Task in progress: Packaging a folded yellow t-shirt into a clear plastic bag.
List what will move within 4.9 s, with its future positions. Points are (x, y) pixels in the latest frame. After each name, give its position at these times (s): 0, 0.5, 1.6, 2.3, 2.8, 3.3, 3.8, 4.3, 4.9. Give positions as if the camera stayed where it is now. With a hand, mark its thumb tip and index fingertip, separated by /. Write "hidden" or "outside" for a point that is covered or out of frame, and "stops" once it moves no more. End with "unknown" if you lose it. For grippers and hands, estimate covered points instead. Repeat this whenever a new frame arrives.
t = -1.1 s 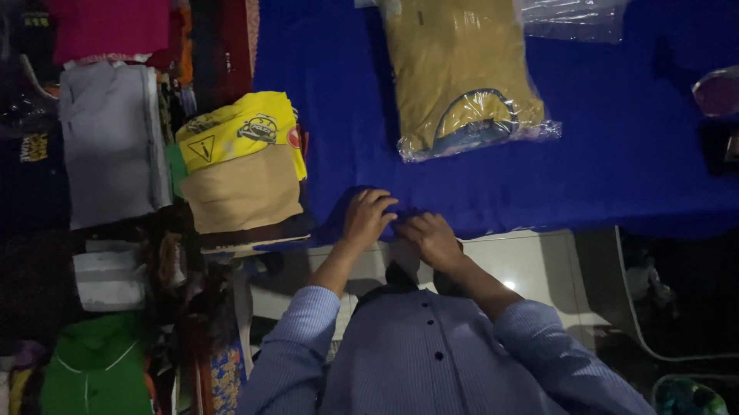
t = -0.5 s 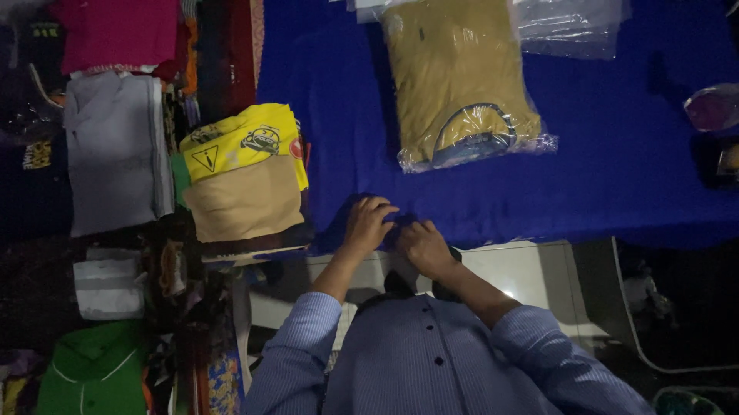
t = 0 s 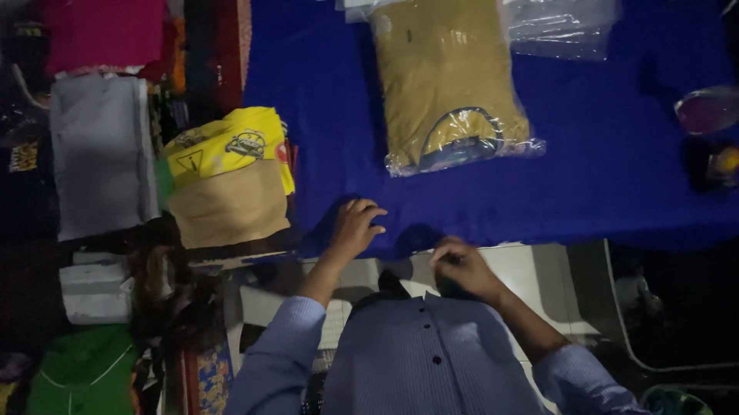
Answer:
folded yellow t-shirt in clear plastic bag: (448, 77) (448, 77) (466, 91) (469, 88) (466, 90) (469, 91) (461, 95) (453, 97) (455, 90)
left hand: (383, 231)/(385, 214) (494, 176)/(501, 162) (529, 156)/(523, 155) (527, 148)/(518, 150) (528, 145)/(519, 145) (523, 150)/(519, 148) (513, 142)/(503, 134) (509, 142)/(502, 138) (413, 160)/(396, 156)
right hand: (435, 270)/(432, 263) (523, 183)/(570, 153) (536, 158)/(552, 129) (540, 156)/(549, 148) (527, 154)/(535, 146) (529, 144)/(534, 141) (519, 141)/(520, 136) (505, 142)/(511, 127) (533, 136)/(530, 139)

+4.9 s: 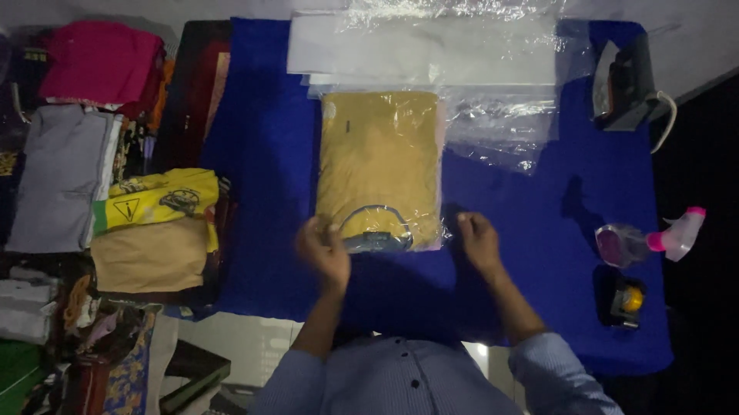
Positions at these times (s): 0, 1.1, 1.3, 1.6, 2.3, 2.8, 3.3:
folded yellow t-shirt in clear plastic bag: (380, 171) (363, 191) (360, 195) (354, 198) (305, 267) outside outside
left hand: (334, 226)/(318, 221) (329, 215)/(324, 225) (338, 197)/(330, 204) (337, 193)/(338, 197) (277, 288)/(279, 276) outside outside
right hand: (460, 219)/(460, 221) (406, 209)/(419, 230) (403, 188)/(411, 211) (395, 185)/(406, 207) (370, 250)/(377, 245) (243, 360)/(244, 342) outside

